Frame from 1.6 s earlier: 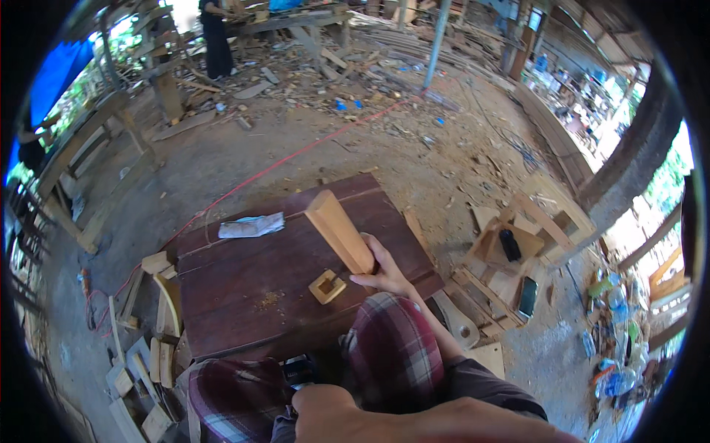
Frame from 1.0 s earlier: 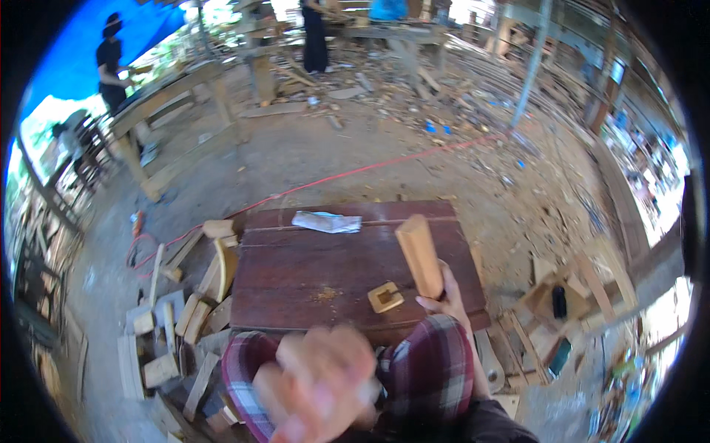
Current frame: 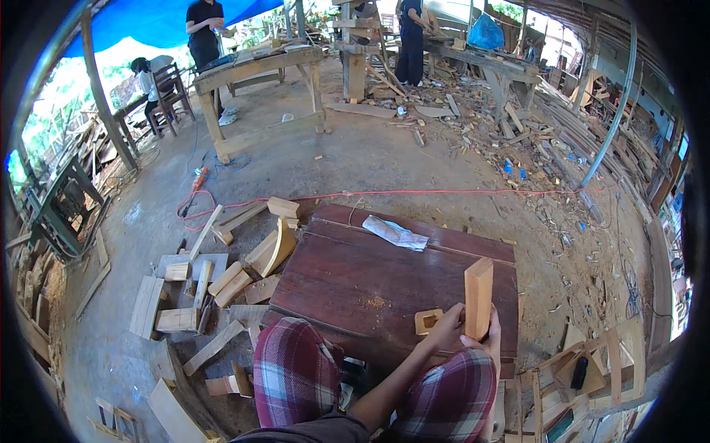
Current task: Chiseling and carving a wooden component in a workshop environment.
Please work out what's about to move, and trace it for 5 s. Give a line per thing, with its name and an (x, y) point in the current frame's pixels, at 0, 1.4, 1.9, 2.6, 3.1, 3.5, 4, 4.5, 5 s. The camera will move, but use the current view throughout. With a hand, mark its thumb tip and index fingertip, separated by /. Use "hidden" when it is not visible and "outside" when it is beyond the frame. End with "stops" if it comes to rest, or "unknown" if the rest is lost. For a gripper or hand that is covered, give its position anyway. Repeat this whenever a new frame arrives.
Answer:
long wooden striking stick: (478, 299) (481, 300) (483, 302) (488, 303) (503, 289) (504, 279) (496, 273) (462, 284) (441, 298)
left hand: (472, 320)/(474, 311) (476, 324)/(476, 314) (477, 326)/(478, 315) (479, 329)/(477, 317) (474, 302)/(469, 290) (406, 355)/(407, 342) (386, 426)/(392, 417) (365, 419)/(369, 414) (245, 321)/(243, 310)
right hand: (463, 340)/(480, 303) (464, 341)/(484, 303) (465, 341)/(485, 304) (468, 342)/(489, 303) (484, 328)/(508, 302) (489, 314)/(513, 285) (483, 304)/(500, 270) (445, 332)/(460, 293) (429, 332)/(456, 297)

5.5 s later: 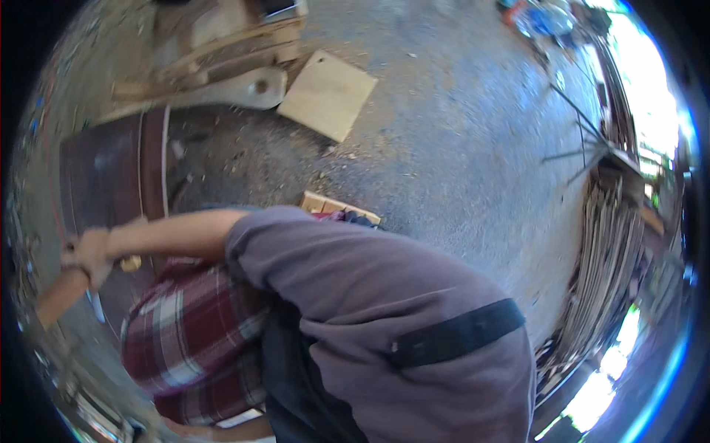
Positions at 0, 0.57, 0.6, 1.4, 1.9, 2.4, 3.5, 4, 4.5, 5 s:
long wooden striking stick: (67, 290) (78, 289) (76, 299) (72, 270) (57, 240) (74, 176) (52, 197) (32, 205) (61, 210) (62, 224)
chisel with dark wooden handle: hidden hidden hidden hidden (96, 262) (82, 241) (87, 234) (91, 236) (97, 233) (99, 219)
left hand: (150, 397)/(151, 390) (122, 357)/(124, 348) (122, 361)/(124, 352) (117, 255)/(101, 262) (87, 253)/(82, 256) (74, 233)/(75, 240) (80, 229)/(82, 235) (83, 228)/(87, 235) (90, 224)/(92, 229) (90, 207)/(94, 211)
right hand: (95, 294)/(66, 269) (109, 294)/(74, 275) (110, 297)/(74, 280) (102, 259)/(67, 255) (85, 261)/(57, 233) (95, 192)/(84, 167) (78, 211)/(71, 182) (85, 210)/(51, 200) (96, 230)/(69, 190) (88, 233)/(62, 212)

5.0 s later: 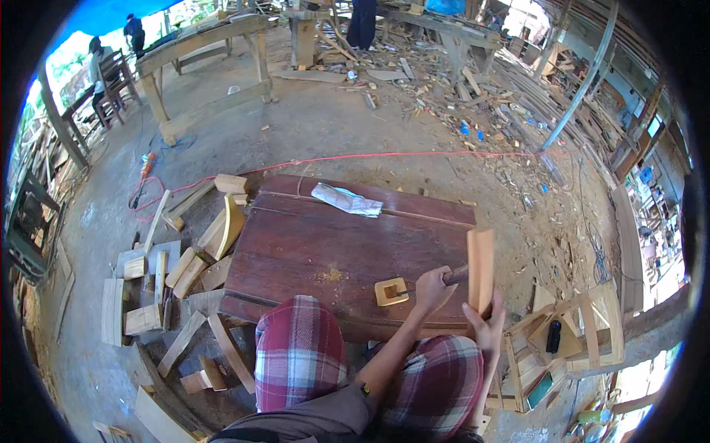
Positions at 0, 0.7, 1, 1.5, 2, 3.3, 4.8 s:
long wooden striking stick: (480, 272) (484, 275) (481, 274) (474, 272) (474, 275) (421, 310) (462, 301)
chisel with dark wooden handle: (442, 281) (428, 265) (436, 282) (432, 271) (419, 269) (401, 267) (432, 264)
small wooden block with square hole: (390, 291) (390, 291) (390, 291) (390, 291) (372, 291) (370, 280) (371, 282)
left hand: (457, 280)/(450, 279) (449, 260)/(444, 259) (449, 282)/(444, 281) (445, 273)/(436, 272) (433, 266)/(425, 263) (413, 263)/(407, 260) (440, 268)/(441, 252)
right hand: (466, 304)/(486, 276) (469, 310)/(492, 281) (466, 308)/(487, 281) (462, 305)/(485, 276) (462, 310)/(484, 280) (422, 332)/(431, 299) (456, 323)/(468, 291)

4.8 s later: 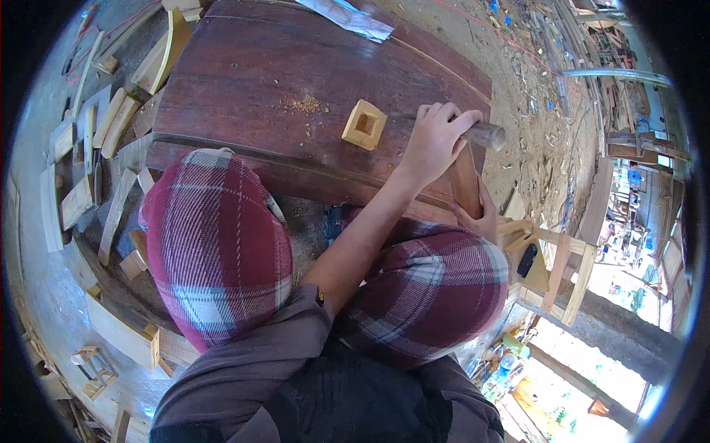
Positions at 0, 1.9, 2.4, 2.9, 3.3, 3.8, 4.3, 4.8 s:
long wooden striking stick: (465, 183) (509, 166) (586, 223) (567, 209) (565, 209) (575, 213) (549, 184) (548, 183)
chisel with dark wooden handle: (457, 128) (450, 135) (444, 127) (449, 125) (447, 127) (446, 120) (438, 122) (447, 125)
left hand: (464, 137)/(477, 119) (460, 144)/(474, 131) (455, 137)/(467, 120) (462, 133)/(474, 112) (459, 133)/(471, 113) (458, 128)/(468, 106) (452, 129)/(461, 108) (461, 132)/(473, 112)
right hand: (452, 207)/(474, 174) (480, 197)/(519, 183) (547, 246)/(548, 206) (530, 227)/(546, 207) (526, 227)/(545, 207) (527, 232)/(551, 205) (502, 216)/(537, 195) (502, 213)/(533, 196)

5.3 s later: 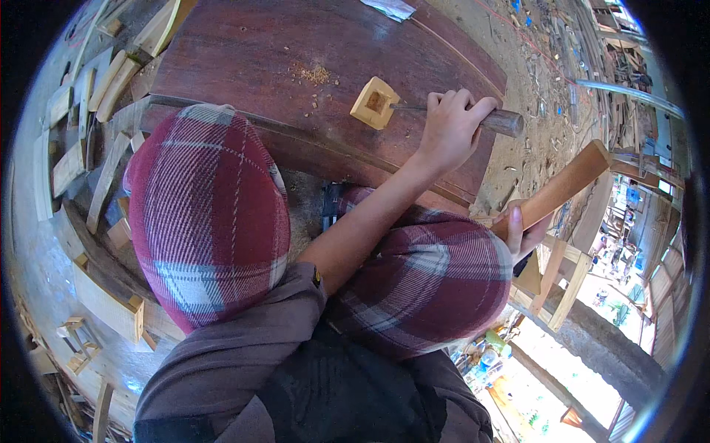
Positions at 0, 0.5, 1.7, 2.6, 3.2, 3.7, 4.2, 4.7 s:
long wooden striking stick: (557, 189) (577, 222) (512, 159) (575, 228) (529, 174) (568, 214) (541, 177) hidden
chisel with dark wooden handle: (463, 115) (463, 122) (454, 126) (455, 121) (455, 125) (447, 115) (468, 110) (468, 125)
left hand: (475, 125)/(491, 106) (478, 132)/(496, 118) (472, 137)/(489, 128) (473, 134)/(489, 123) (476, 133)/(489, 126) (466, 128)/(481, 117) (483, 122)/(506, 106) (485, 139)/(504, 124)
right hand: (511, 211)/(543, 199) (525, 223)/(551, 209) (492, 189)/(518, 179) (537, 213)/(552, 213) (484, 189)/(515, 182) (536, 214)/(548, 213) (504, 197)/(534, 189) unknown

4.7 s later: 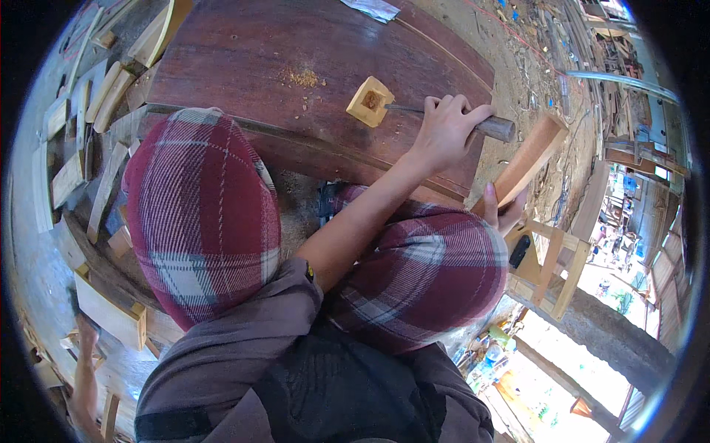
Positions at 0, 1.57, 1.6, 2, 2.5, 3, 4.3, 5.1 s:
long wooden striking stick: hidden (536, 170) (539, 170) (537, 173) (567, 226) (505, 156) (563, 204) (570, 207)
left hand: (474, 131)/(491, 115) (471, 131)/(489, 113) (471, 131)/(490, 114) (471, 137)/(492, 123) (473, 140)/(490, 129) (468, 134)/(484, 121) (472, 124)/(487, 100) (481, 129)/(491, 109)

